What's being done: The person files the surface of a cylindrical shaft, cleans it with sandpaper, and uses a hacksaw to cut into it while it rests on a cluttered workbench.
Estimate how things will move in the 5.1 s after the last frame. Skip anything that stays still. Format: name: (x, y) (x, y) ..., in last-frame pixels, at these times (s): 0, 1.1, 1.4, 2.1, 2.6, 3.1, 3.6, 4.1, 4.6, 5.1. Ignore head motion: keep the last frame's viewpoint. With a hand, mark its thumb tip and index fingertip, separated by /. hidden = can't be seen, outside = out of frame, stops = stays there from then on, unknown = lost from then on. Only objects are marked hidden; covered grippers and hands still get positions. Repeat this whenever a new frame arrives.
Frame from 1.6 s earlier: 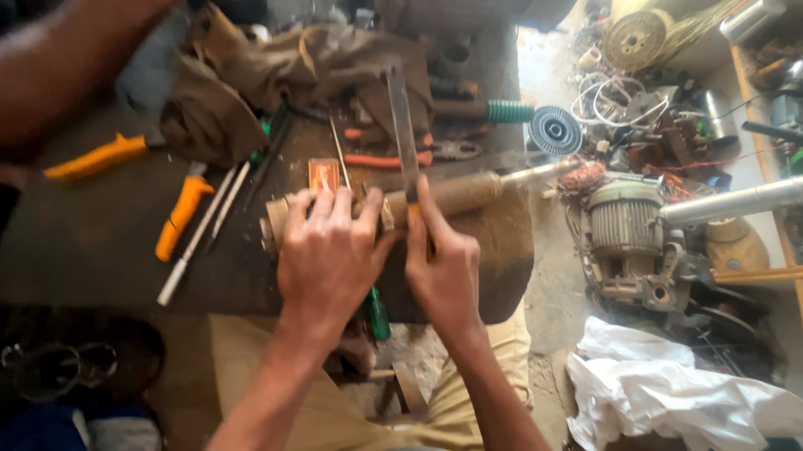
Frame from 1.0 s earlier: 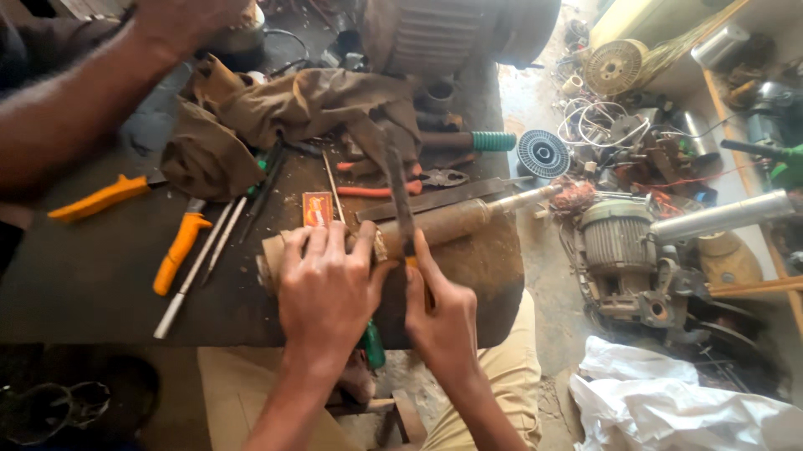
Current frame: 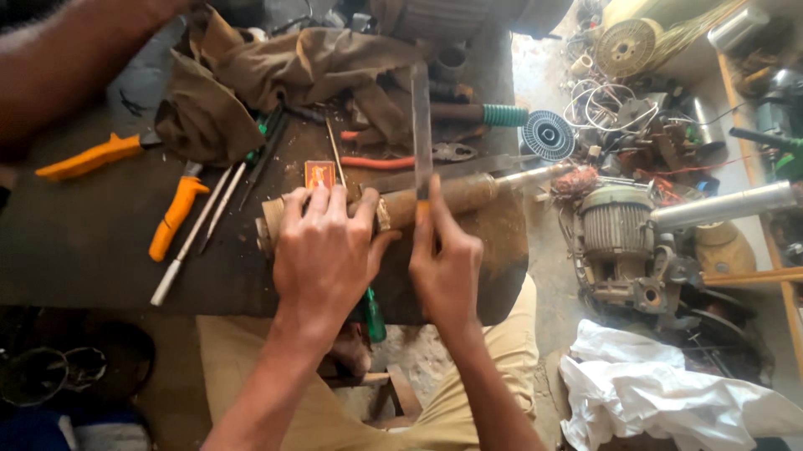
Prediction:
flat file with orange handle: (423, 169) (423, 185) (431, 174) (423, 170) (398, 204) (395, 178) (388, 203) (392, 214) (385, 192) (378, 179)
rusty cylindrical metal shaft: (412, 204) (406, 207) (405, 204) (402, 203) (400, 205) (402, 207) (402, 205) (399, 206) (397, 197) (396, 196)
left hand: (391, 237)/(367, 193) (389, 238)/(366, 192) (388, 239)/(366, 195) (383, 238)/(363, 193) (380, 236)/(360, 192) (378, 236)/(355, 202) (373, 230)/(354, 197) (371, 235)/(350, 205) (366, 226)/(345, 209) (358, 224)/(344, 209)
right hand: (418, 224)/(432, 187) (420, 228)/(436, 191) (423, 224)/(440, 185) (419, 222)/(435, 182) (400, 238)/(417, 198) (399, 227)/(411, 186) (397, 245)/(408, 203) (400, 259)/(411, 212) (397, 249)/(399, 202) (387, 223)/(390, 175)

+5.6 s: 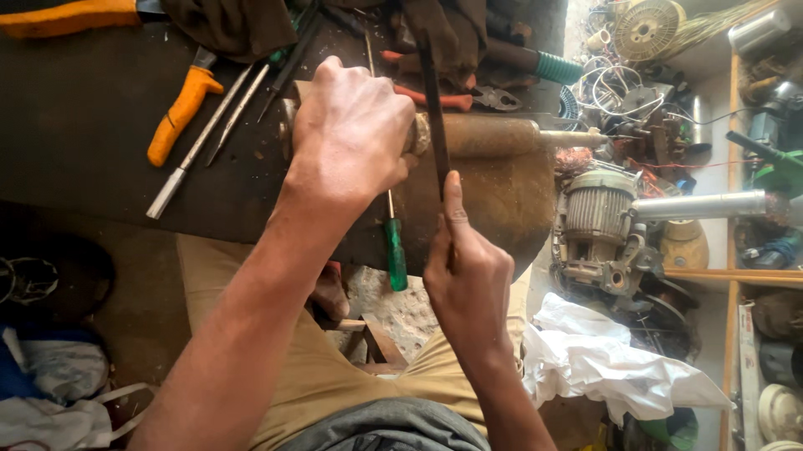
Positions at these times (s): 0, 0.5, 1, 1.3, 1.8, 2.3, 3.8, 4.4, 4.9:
flat file with orange handle: (442, 160) (439, 109) (443, 116) (446, 128) (441, 131) (497, 136) (451, 139) (469, 122) (450, 170)
rusty cylindrical metal shaft: (447, 135) (451, 133) (460, 131) (455, 134) (458, 136) (453, 143) (469, 149) (460, 151) (463, 158)
left hand: (406, 164)/(377, 137) (403, 161)/(379, 137) (412, 163)/(396, 124) (410, 166)/(397, 126) (410, 166)/(404, 122) (425, 177)/(396, 131) (439, 185)/(420, 134) (427, 187)/(404, 150) (440, 185)/(402, 151)
right hand: (443, 227)/(455, 167) (431, 164)/(450, 110) (439, 150)/(454, 104) (445, 175)/(465, 123) (438, 174)/(458, 127) (486, 169)/(507, 131) (461, 190)/(484, 147) (460, 174)/(481, 132) (455, 194)/(476, 150)

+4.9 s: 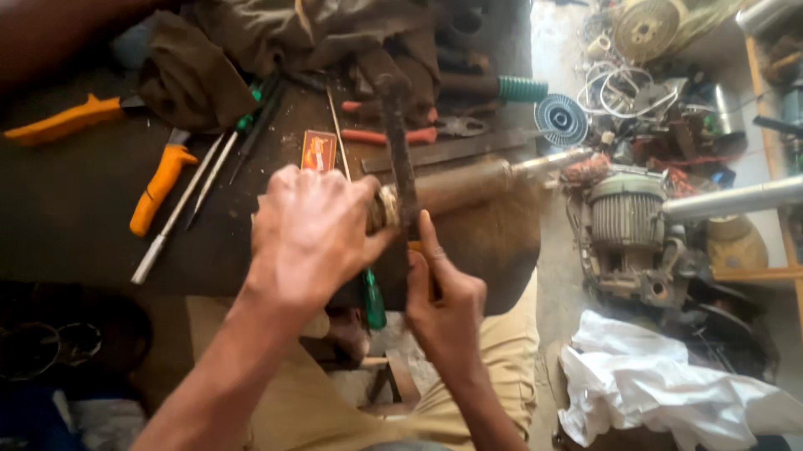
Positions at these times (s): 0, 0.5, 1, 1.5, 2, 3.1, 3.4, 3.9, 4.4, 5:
flat file with orange handle: (408, 210) (426, 146) (413, 198) (413, 178) (423, 177) (421, 186) (418, 169) (405, 220) (399, 189) (405, 227)
rusty cylindrical metal shaft: (420, 197) (416, 187) (420, 193) (416, 195) (418, 195) (419, 195) (415, 195) (414, 205) (408, 203) (407, 207)
left hand: (400, 227)/(359, 197) (389, 229)/(356, 200) (393, 232)/(357, 209) (394, 227)/(357, 207) (393, 231)/(358, 205) (391, 231)/(357, 206) (390, 233)/(356, 213) (390, 237)/(357, 211) (386, 233)/(354, 213) (371, 230)/(353, 211)
right hand: (416, 233)/(431, 189) (427, 202)/(442, 158) (414, 231)/(430, 185) (420, 222)/(429, 175) (424, 222)/(437, 177) (422, 239)/(434, 189) (418, 242)/(428, 188) (414, 267)/(418, 212) (413, 245)/(417, 194) (415, 259)/(417, 205)

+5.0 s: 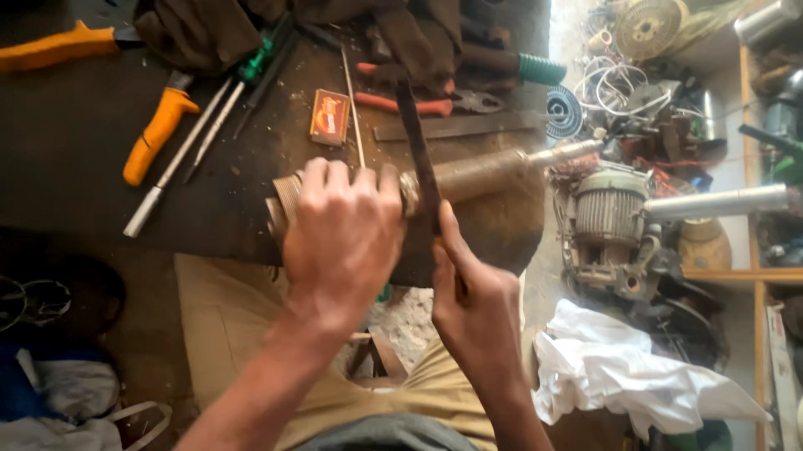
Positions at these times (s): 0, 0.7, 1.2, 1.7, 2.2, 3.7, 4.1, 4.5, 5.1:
flat file with orange handle: (432, 207) (431, 192) (433, 203) (462, 151) (479, 142) (504, 122) (531, 142) (526, 159) (529, 171)
rusty cylindrical metal shaft: (433, 187) (436, 187) (435, 183) (439, 177) (440, 167) (448, 150) (455, 171) (454, 186) (456, 190)
left hand: (394, 208)/(378, 187) (402, 219)/(378, 183) (399, 217)/(380, 175) (409, 213)/(375, 185) (410, 197)/(374, 163) (418, 180)/(401, 139) (437, 199)/(401, 170) (435, 222)/(410, 181) (433, 229)/(413, 185)
right hand: (438, 240)/(446, 185) (439, 238)/(448, 188) (442, 232)/(455, 183) (457, 204)/(474, 158) (465, 196)/(485, 156) (478, 176)/(505, 132) (511, 188)/(537, 149) (501, 208)/(527, 166) (500, 218)/(527, 176)

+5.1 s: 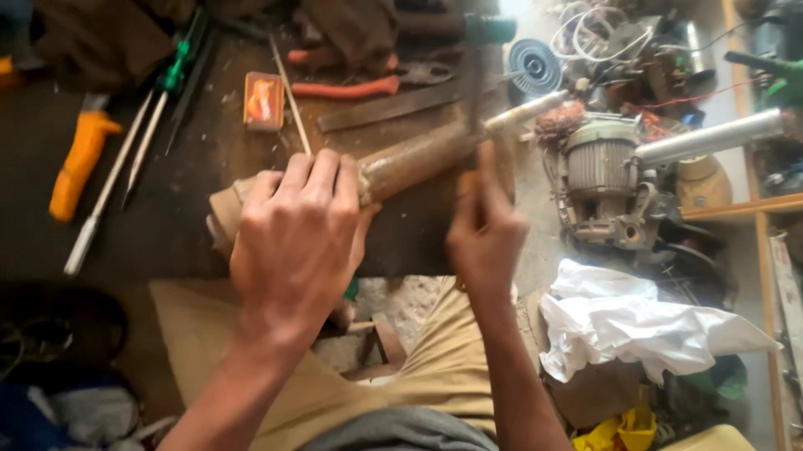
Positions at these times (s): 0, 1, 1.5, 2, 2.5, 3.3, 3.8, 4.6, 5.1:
flat file with orange handle: (472, 140) (502, 149) (487, 142) (404, 172) (385, 159) (412, 157) (375, 164) (375, 177) (466, 130)
right hand: (450, 194)/(470, 145) (450, 215)/(461, 187) (450, 208)/(450, 187) (420, 215)/(438, 164) (421, 210)/(441, 152) (428, 196)/(445, 140) (406, 204)/(418, 145) (407, 215)/(419, 150) (441, 192)/(457, 136)

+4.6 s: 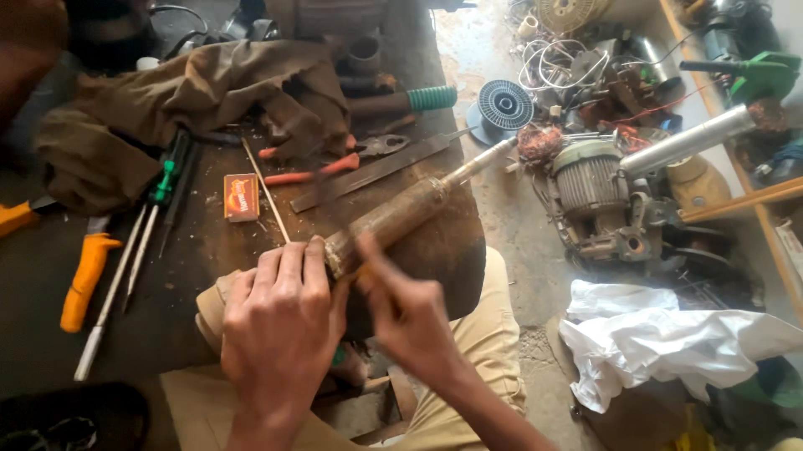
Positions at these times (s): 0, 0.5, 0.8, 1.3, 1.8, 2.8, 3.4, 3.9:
flat file with orange handle: (348, 244) (424, 187) (419, 200) (387, 226) (368, 241) (363, 233) (413, 188) (438, 177)
right hand: (383, 272)/(381, 215) (413, 244)/(417, 194) (423, 259)/(424, 201) (402, 258)/(405, 206) (392, 269)/(395, 219) (387, 255)/(391, 203) (416, 229)/(415, 182) (432, 220)/(442, 174)

